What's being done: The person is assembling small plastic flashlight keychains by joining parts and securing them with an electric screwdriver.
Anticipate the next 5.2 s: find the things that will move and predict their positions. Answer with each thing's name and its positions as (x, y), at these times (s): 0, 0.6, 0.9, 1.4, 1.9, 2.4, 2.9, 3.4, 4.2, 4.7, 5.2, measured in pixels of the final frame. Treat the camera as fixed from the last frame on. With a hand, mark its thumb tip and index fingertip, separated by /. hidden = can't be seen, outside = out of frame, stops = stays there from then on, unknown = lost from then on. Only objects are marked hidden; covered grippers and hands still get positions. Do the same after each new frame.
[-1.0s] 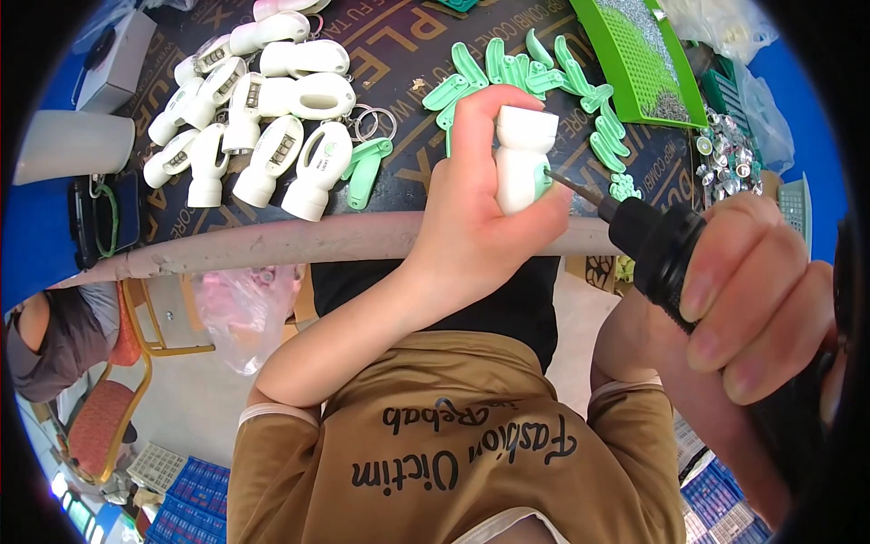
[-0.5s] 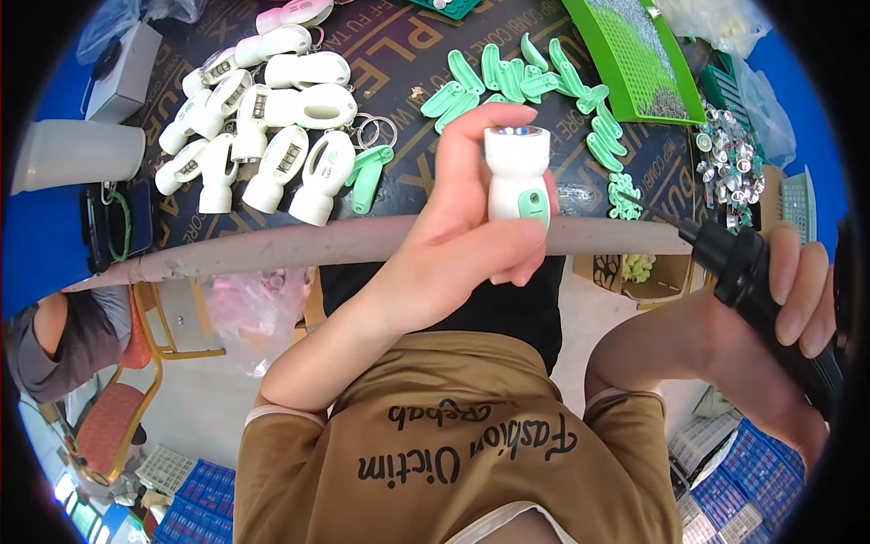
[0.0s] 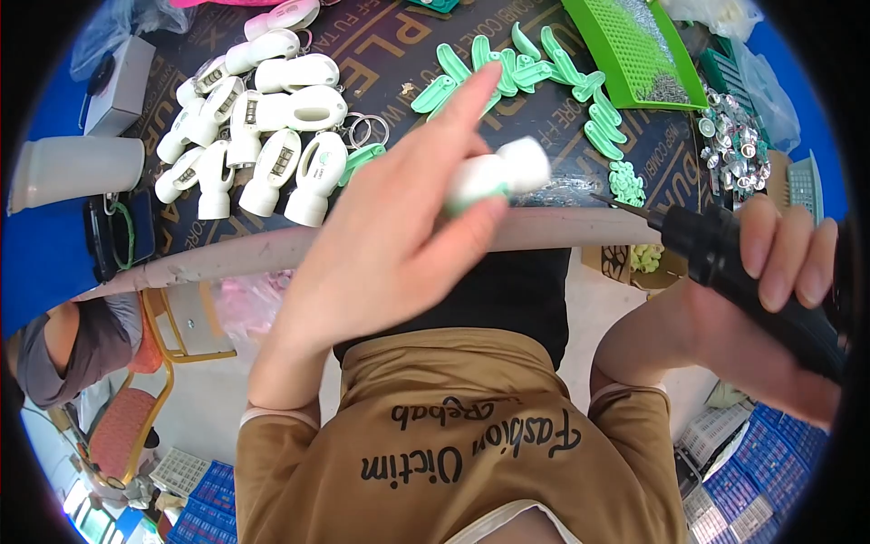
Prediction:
white flashlight with green cover: (495, 177) (513, 199) (512, 200) (515, 199) (515, 202) (552, 235) (566, 285) (534, 238) (538, 226) (532, 232) (514, 222)
black and orange electric screwdriver: (754, 283) (728, 255) (718, 253) (705, 246) (703, 274) (756, 142) (751, 119) stops
left hand: (477, 209)/(496, 95) (501, 230)/(517, 177) (503, 227)/(518, 183) (506, 225)/(516, 182) (510, 223)/(523, 183) (525, 262)/(552, 194) (536, 353)/(555, 221) (546, 329)/(524, 131) (537, 262)/(550, 201) (521, 268)/(533, 208) (516, 261)/(521, 196)

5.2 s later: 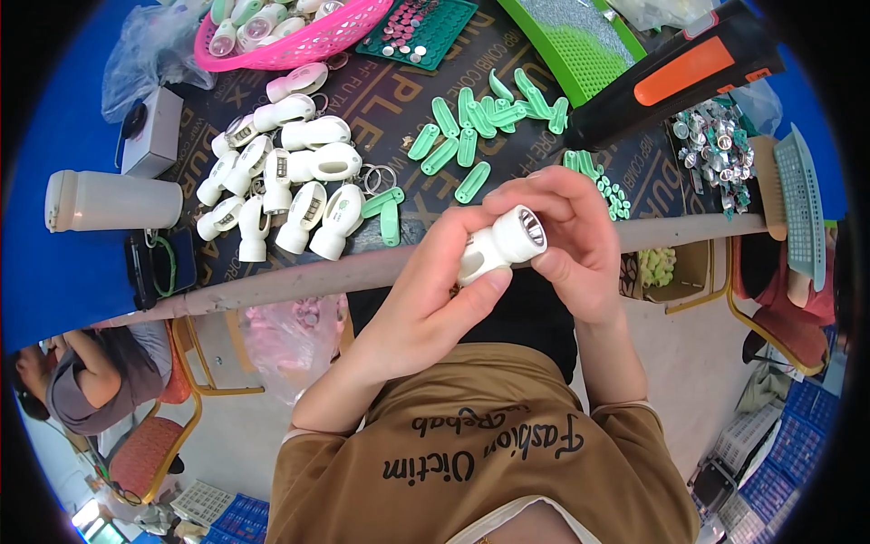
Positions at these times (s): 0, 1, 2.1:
white flashlight with open battery slot: (339, 220) (339, 220) (350, 203)
green plastic battery cover: (472, 182) (472, 182) (511, 230)
left hand: (504, 277)/(505, 224) (335, 131)/(334, 123) (363, 209)/(339, 160)
right hand: (539, 262)/(536, 172) (509, 222)/(499, 205) (533, 239)/(531, 228)

